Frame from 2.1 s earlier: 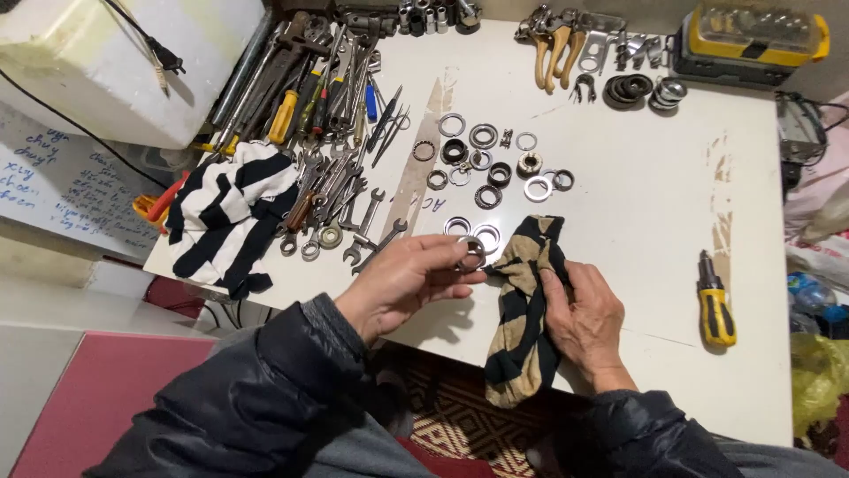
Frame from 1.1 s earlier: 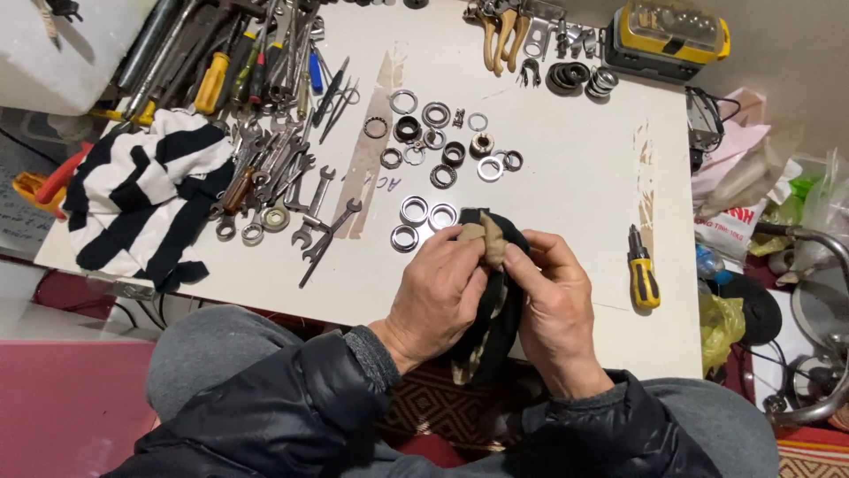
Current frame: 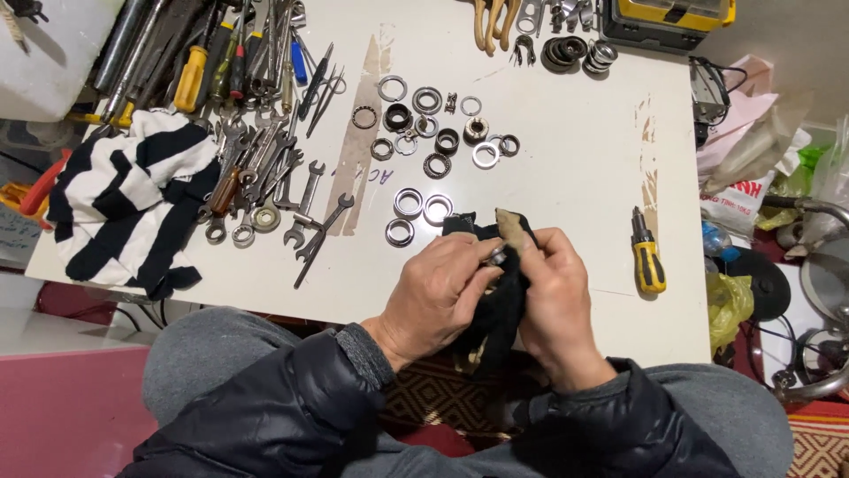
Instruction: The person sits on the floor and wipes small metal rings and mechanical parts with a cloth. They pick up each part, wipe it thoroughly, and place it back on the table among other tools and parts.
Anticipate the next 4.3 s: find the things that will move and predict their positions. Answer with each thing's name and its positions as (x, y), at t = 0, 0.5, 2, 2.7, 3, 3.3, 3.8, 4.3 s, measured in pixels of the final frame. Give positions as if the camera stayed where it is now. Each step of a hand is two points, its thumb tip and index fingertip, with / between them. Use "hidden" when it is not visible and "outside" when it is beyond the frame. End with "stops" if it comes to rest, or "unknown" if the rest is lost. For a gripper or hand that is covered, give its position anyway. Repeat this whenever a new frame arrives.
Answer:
shiny steel bearing cup: (496, 255) (501, 251) hidden (514, 259) (512, 253) (511, 246) (508, 253) (511, 256)
left hand: (499, 265)/(502, 241) (507, 262)/(509, 239) (497, 259)/(496, 257) (515, 268)/(512, 252) (502, 260)/(504, 252) (517, 263)/(512, 239) (517, 260)/(515, 240) (517, 263)/(516, 247)
right hand: (527, 233)/(521, 243) (529, 229)/(523, 246) (502, 257)/(493, 226) (540, 249)/(512, 230) (511, 252)/(504, 220) (538, 239)/(513, 227) (537, 242)/(506, 226) (540, 248)/(516, 227)

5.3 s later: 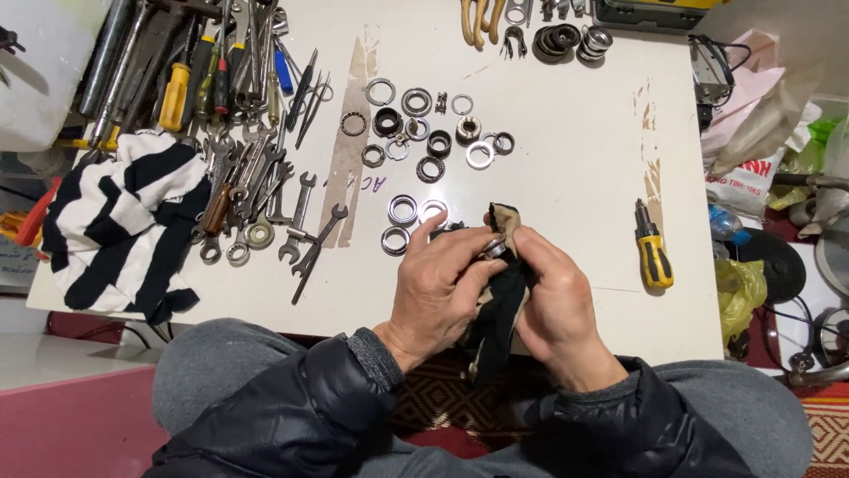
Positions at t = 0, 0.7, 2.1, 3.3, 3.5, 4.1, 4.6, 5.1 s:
black and tan striped cloth: (497, 295) (480, 301) (508, 270) (485, 293) (469, 288) (486, 289) (489, 271) (491, 276)
shiny steel bearing cup: (494, 248) hidden (461, 231) (479, 260) hidden hidden hidden hidden
left hand: (504, 259)/(497, 240) (479, 259)/(488, 251) (472, 243)/(467, 222) (480, 265)/(482, 245) (472, 260)/(481, 252) (478, 268)/(485, 244) (478, 257)/(488, 239) (478, 258)/(486, 237)
right hand: (527, 241)/(501, 224) (473, 247)/(472, 223) (532, 278)/(589, 227) (520, 235)/(506, 244) (478, 253)/(480, 242) (510, 244)/(510, 249) (490, 261)/(509, 242) (488, 268)/(511, 254)

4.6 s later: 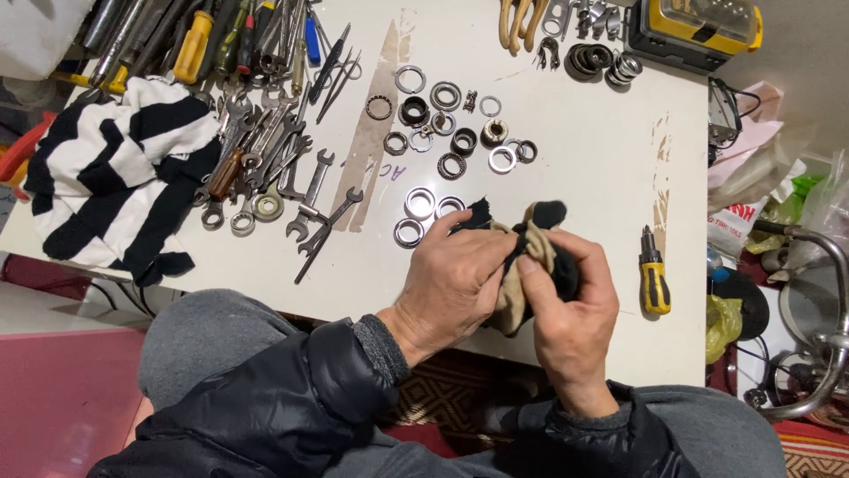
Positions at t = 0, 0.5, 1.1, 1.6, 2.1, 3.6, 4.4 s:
black and tan striped cloth: (520, 268) (520, 274) (523, 271) (525, 300) (518, 268) (524, 295) (517, 282)
shiny steel bearing cup: hidden hidden (512, 243) (507, 239) (502, 235) (513, 285) (514, 265)
left hand: (507, 252)/(522, 236) (507, 254)/(520, 233) (505, 257)/(522, 242) (521, 294)/(517, 280) (498, 225)/(500, 225) (513, 268)/(509, 268) (513, 251)/(512, 256)
right hand: (521, 259)/(543, 242) (516, 266)/(540, 255) (524, 275)/(528, 252) (545, 263)/(542, 246) (521, 270)/(532, 235) (535, 275)/(542, 234) (550, 255)/(558, 228)

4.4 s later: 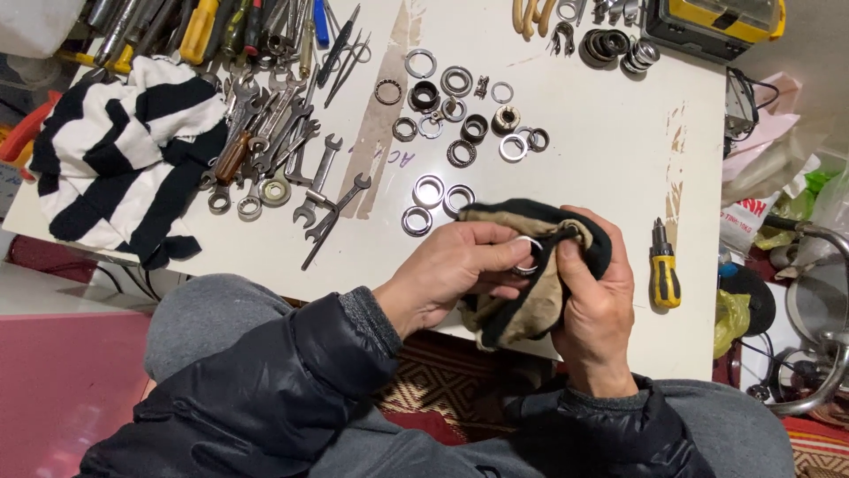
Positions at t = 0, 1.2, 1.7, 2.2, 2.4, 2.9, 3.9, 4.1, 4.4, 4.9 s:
black and tan striped cloth: (528, 272) (508, 272) (510, 276) (512, 277) (518, 285) (514, 267) (509, 288) (510, 290) (508, 287) (504, 301)
shiny steel bearing cup: (525, 255) hidden hidden (517, 255) (522, 261) (511, 244) (532, 260) (527, 260) (522, 253) (528, 261)
left hand: (525, 241)/(523, 245) (514, 233)/(513, 230) (527, 262)/(516, 240) (514, 277)/(524, 241) (531, 282)/(533, 238) (504, 228)/(501, 227) (520, 267)/(501, 241) (534, 278)/(518, 262) (514, 263)/(511, 263) (525, 273)/(518, 260)
right hand: (563, 245)/(573, 218) (509, 273)/(526, 234) (516, 278)/(527, 253) (539, 276)/(544, 244) (546, 261)/(554, 240) (531, 265)/(546, 231) (531, 268)/(532, 244) (530, 268)/(536, 246) (538, 283)/(541, 224) (518, 274)/(518, 258)

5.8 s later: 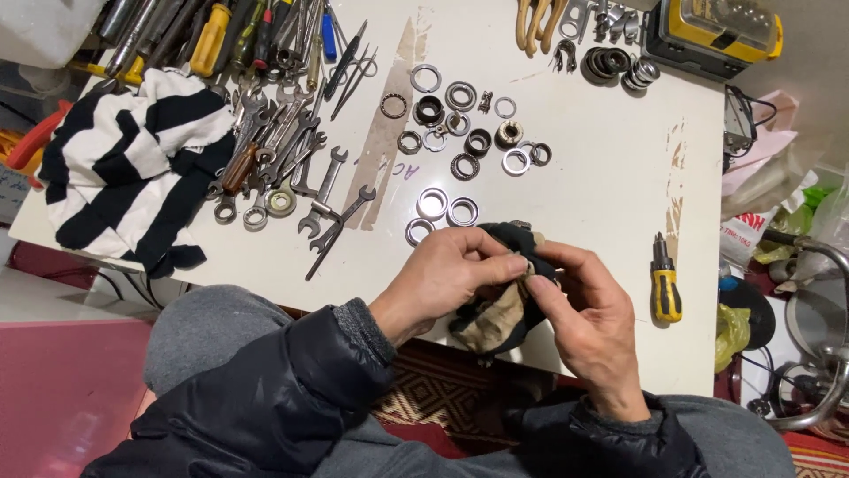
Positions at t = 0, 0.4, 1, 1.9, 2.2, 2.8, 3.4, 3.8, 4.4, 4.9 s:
black and tan striped cloth: (501, 295) (501, 296) (504, 301) (505, 302) (497, 293) (505, 332) (496, 327) (502, 340) (581, 281) (696, 253)
shiny steel bearing cup: (525, 268) (528, 270) (531, 274) (527, 254) (522, 252) (512, 248) (511, 248) (529, 257) (489, 211) (516, 207)
left hand: (517, 269)/(512, 272) (518, 282)/(517, 266) (526, 290)/(532, 273) (530, 274)/(516, 244) (507, 237)/(506, 251) (522, 265)/(516, 227) (519, 260)/(513, 235) (513, 275)/(543, 238) (487, 201)/(500, 199) (515, 193)/(526, 196)
right hand: (533, 289)/(536, 250) (524, 285)/(525, 259) (530, 288)/(535, 263) (531, 268)/(533, 245) (510, 279)/(517, 245) (513, 301)/(510, 263) (504, 293)/(502, 267) (528, 299)/(513, 260) (647, 251)/(648, 221) (798, 255)/(807, 248)

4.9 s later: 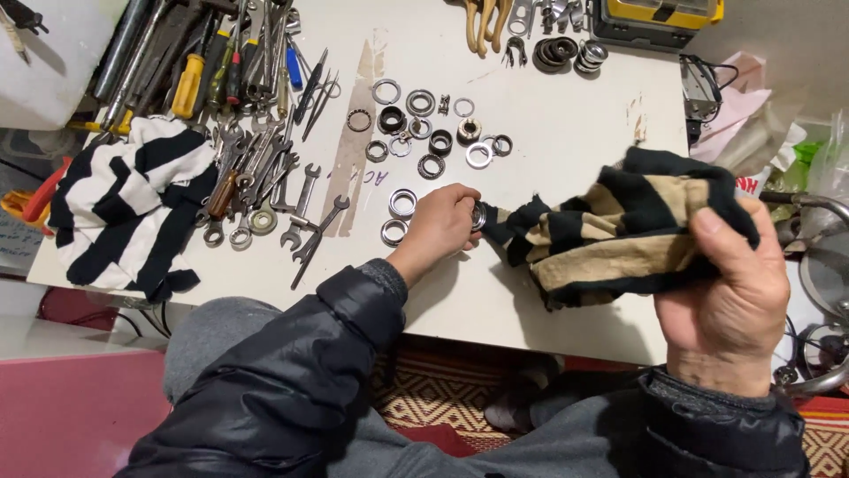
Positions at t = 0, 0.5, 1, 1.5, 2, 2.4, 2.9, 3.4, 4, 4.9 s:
black and tan striped cloth: (621, 232) (622, 255) (608, 251) (608, 259) (627, 254) (650, 270) (633, 315) (572, 294) (541, 266) (538, 289)
shiny steel bearing cup: (476, 215) (492, 206) (493, 194) (493, 194) (493, 194) (493, 194) hidden hidden hidden hidden
shiny steel bearing cup: (415, 219) (415, 219) (415, 219) (438, 193) (492, 188) (531, 223) (581, 218) (555, 203) hidden hidden
left hand: (466, 202)/(482, 203) (484, 201)/(490, 182) (424, 192)/(416, 175) (445, 204)/(445, 180) (482, 186)/(484, 147) (507, 197)/(504, 175) (565, 185)/(551, 179) (547, 185)/(531, 181) (536, 192)/(514, 184) (549, 243)/(530, 219)
right hand: (708, 220)/(716, 211) (708, 227)/(703, 203) (678, 214)/(680, 210) (678, 213)/(669, 197) (710, 210)/(684, 189) (716, 212)/(704, 189) (598, 257)/(592, 222) (566, 229)/(579, 172) (521, 235)/(529, 192) (541, 261)/(546, 237)

